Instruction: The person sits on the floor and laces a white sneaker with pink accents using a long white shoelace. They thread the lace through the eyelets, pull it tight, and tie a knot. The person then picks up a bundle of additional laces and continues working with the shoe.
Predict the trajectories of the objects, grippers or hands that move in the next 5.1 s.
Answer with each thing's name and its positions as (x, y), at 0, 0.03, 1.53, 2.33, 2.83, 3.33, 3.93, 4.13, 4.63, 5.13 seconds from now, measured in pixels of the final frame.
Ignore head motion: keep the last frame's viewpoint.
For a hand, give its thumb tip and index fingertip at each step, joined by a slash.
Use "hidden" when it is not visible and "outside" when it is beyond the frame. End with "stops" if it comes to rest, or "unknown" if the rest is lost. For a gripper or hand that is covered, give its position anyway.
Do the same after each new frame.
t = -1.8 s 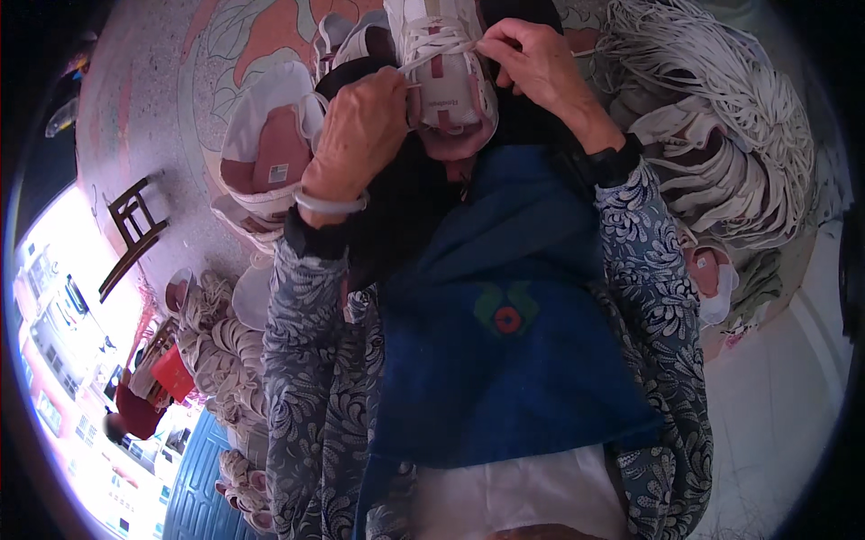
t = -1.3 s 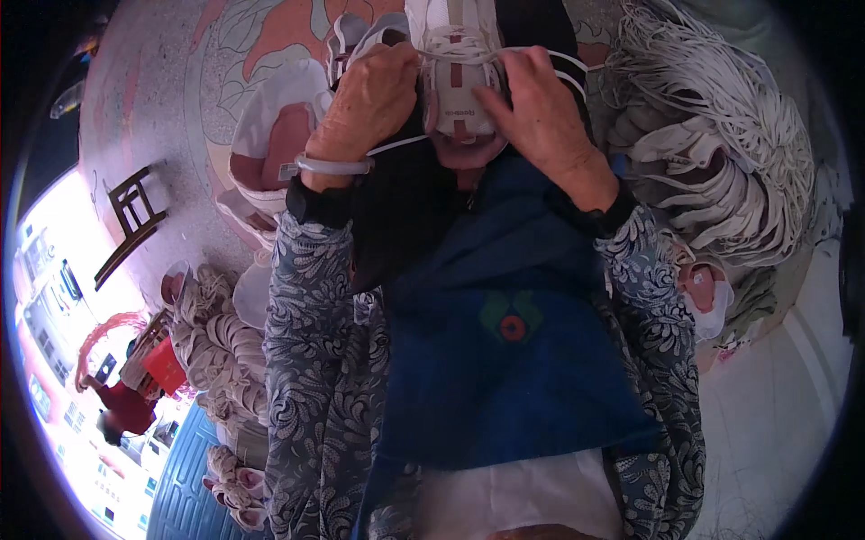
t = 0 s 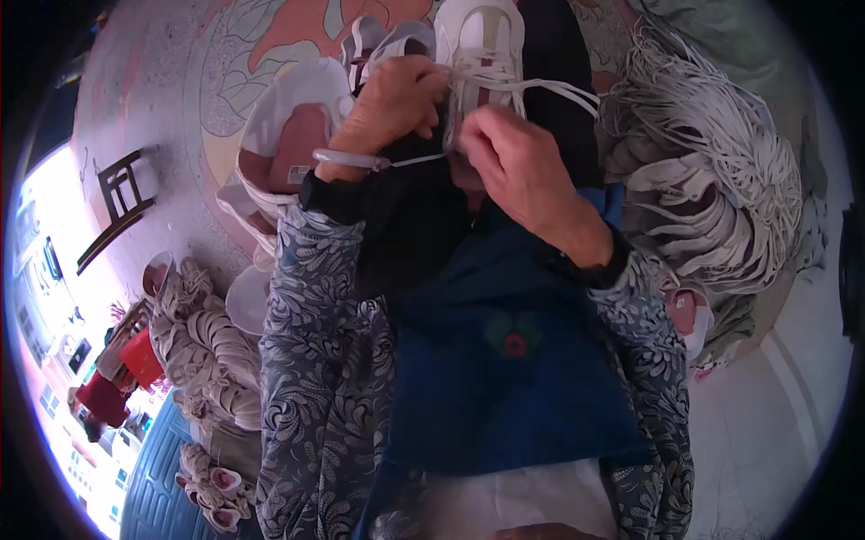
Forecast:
white sneaker with pink accents: (480, 84) (480, 82) (479, 87) (489, 98) (485, 94) (481, 94) (487, 102) (488, 99) (482, 93) (481, 86)
long white shoelace: (492, 80) (492, 78) (495, 76) (560, 235) (519, 174) (493, 181) (489, 194) (489, 134) (489, 129) (497, 118)
left hand: (447, 76)/(440, 89) (446, 74)/(439, 90) (443, 78)/(440, 71) (600, 446)/(617, 440) (459, 90)/(446, 85) (451, 76)/(443, 79) (484, 137)/(486, 155) (485, 146)/(487, 169) (480, 180)/(466, 189) (507, 172)/(497, 203)
right hand: (472, 138)/(474, 129) (473, 131)/(476, 123) (463, 101)/(468, 93) (549, 137)/(492, 150) (526, 191)/(504, 209) (487, 229)/(480, 237) (505, 219)/(502, 208) (519, 104)/(520, 93) (519, 100)/(524, 85) (518, 118)/(525, 92)

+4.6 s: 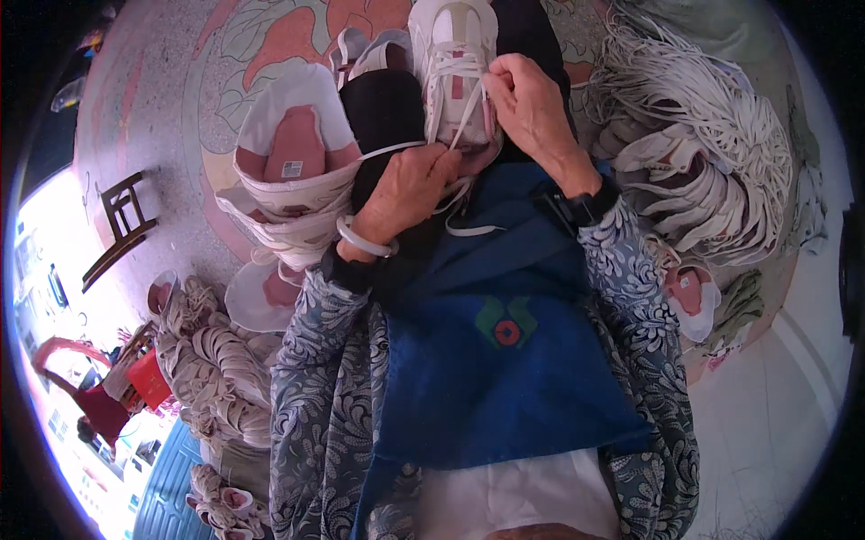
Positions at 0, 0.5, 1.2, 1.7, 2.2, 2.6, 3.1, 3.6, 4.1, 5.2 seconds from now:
long white shoelace: (466, 111) (470, 97) (470, 80) (461, 74) (458, 76) (453, 78) (458, 76) (462, 75) (463, 72) (449, 71)
left hand: (461, 158)/(450, 171) (481, 139)/(477, 173) (460, 186)/(468, 214) (145, 210)/(160, 197) (128, 315)/(125, 301) (124, 327)/(123, 310) (325, 125)/(326, 99) (424, 92)/(411, 99) (385, 52)/(385, 50) (404, 96)/(400, 94)
right hand: (492, 82)/(496, 69) (493, 98)/(497, 74) (494, 93)/(468, 102) (610, 70)/(598, 66) (612, 62)/(611, 58) (516, 147)/(514, 133) (535, 142)/(534, 133) (527, 135)/(530, 126) (516, 97)/(523, 91) (486, 77)/(492, 76)

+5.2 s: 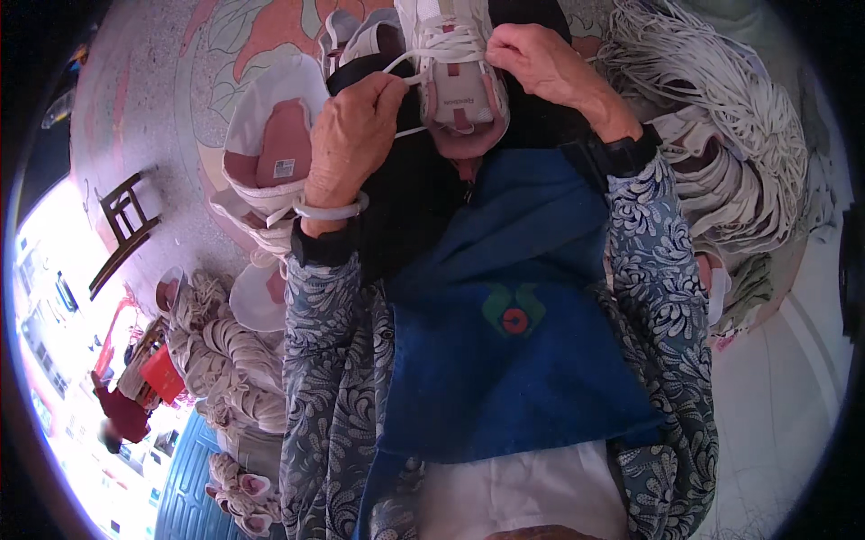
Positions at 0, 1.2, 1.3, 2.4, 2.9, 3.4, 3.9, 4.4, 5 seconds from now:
long white shoelace: (447, 51) (454, 44) (455, 42) (471, 42) (471, 35) (448, 48) (462, 50) stops
left hand: (399, 83)/(395, 79) (413, 58)/(407, 54) (416, 63)/(411, 59) (420, 49)/(411, 49) (419, 55)/(417, 48) (463, 122)/(476, 104) (447, 96)/(453, 95) (434, 75)/(428, 67) (427, 73)/(421, 70)
right hand: (488, 56)/(495, 54) (500, 83)/(489, 60) (494, 79)/(492, 63) (443, 71)/(449, 66) (431, 70)/(439, 65) (485, 117)/(486, 122) (565, 83)/(587, 78) (530, 95)/(525, 87) (478, 90)/(486, 75)

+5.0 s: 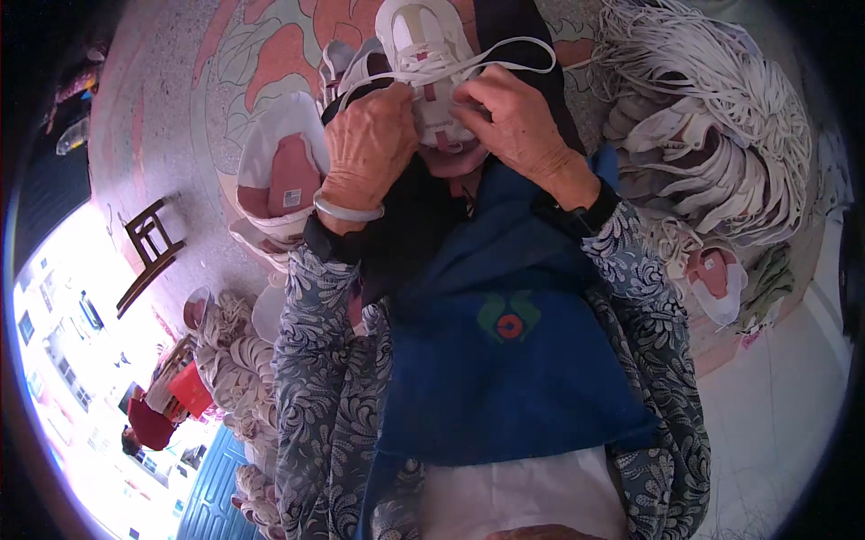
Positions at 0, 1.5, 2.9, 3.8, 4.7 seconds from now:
long white shoelace: (438, 72) (436, 71) (430, 69) (433, 70) (415, 90)
left hand: (410, 102)/(405, 98) (426, 97)/(422, 81) (417, 84)/(406, 86) (419, 98)/(420, 86) (249, 133)/(271, 114)
right hand: (457, 113)/(464, 97) (457, 98)/(464, 94) (451, 95)/(450, 86) (445, 101)/(439, 80) (462, 187)/(463, 179)

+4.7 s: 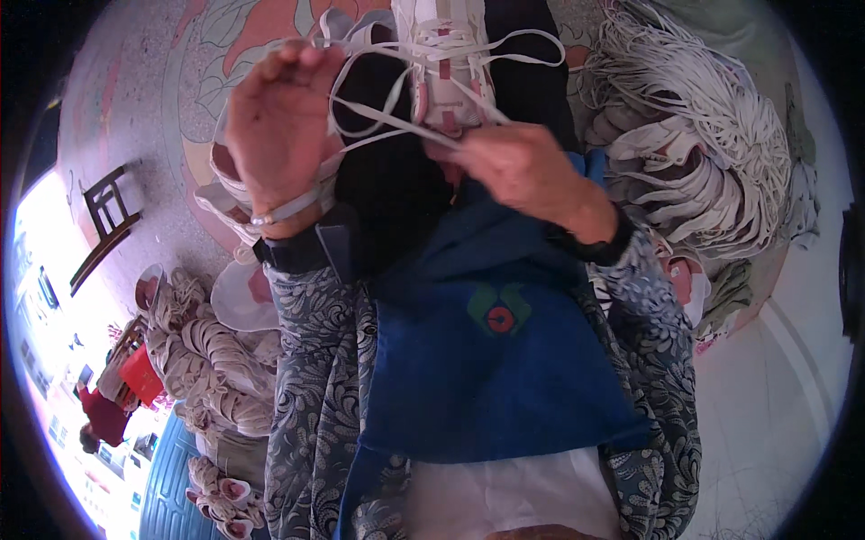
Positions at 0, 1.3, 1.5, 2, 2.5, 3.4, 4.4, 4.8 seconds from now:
left hand: (245, 79)/(278, 59) (424, 83)/(412, 76) (402, 83)/(395, 85) (330, 64)/(324, 56) (434, 67)/(422, 63) (416, 59)/(407, 57) (408, 87)/(408, 86) (402, 93)/(414, 86)
right hand: (465, 170)/(466, 163) (496, 92)/(493, 72) (491, 89)/(494, 72) (492, 85)/(496, 74) (490, 88)/(497, 80) (489, 88)/(491, 76) (473, 80)/(480, 73) (475, 71)/(480, 71)

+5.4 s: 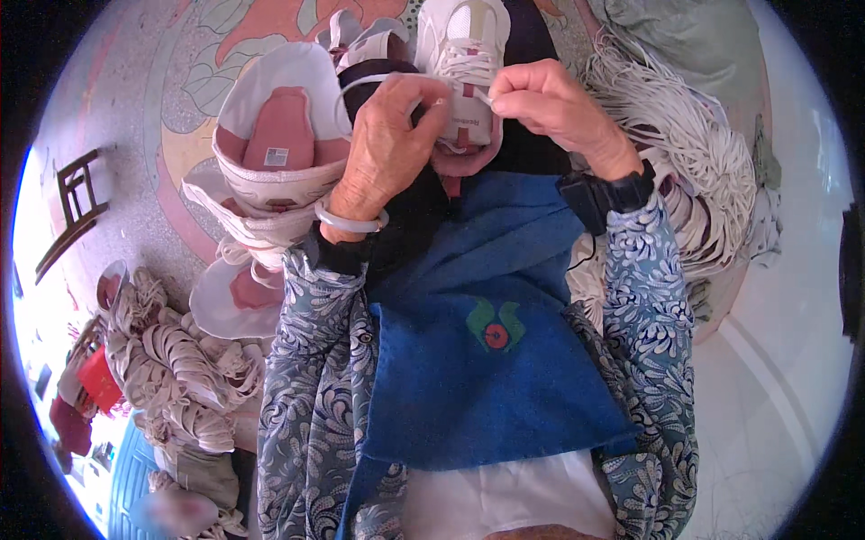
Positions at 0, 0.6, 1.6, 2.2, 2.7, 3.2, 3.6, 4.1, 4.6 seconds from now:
long white shoelace: (459, 74) (474, 90) (466, 84) (471, 87) (449, 86) (461, 88) (468, 93) (459, 88) (458, 85)
left hand: (439, 106)/(440, 87) (439, 138)/(441, 127) (401, 52)/(405, 43) (381, 78)/(376, 74) (147, 147)/(149, 147) (433, 97)/(431, 72) (412, 107)/(414, 98) (420, 91)/(415, 86) (425, 87)/(424, 80)
right hand: (495, 106)/(495, 120) (526, 107)/(517, 98) (499, 81)/(487, 84) (534, 82)/(532, 99) (478, 76)/(479, 67) (520, 107)/(521, 91) (666, 97)/(656, 87) (488, 98)/(495, 85) (488, 104)/(494, 98)

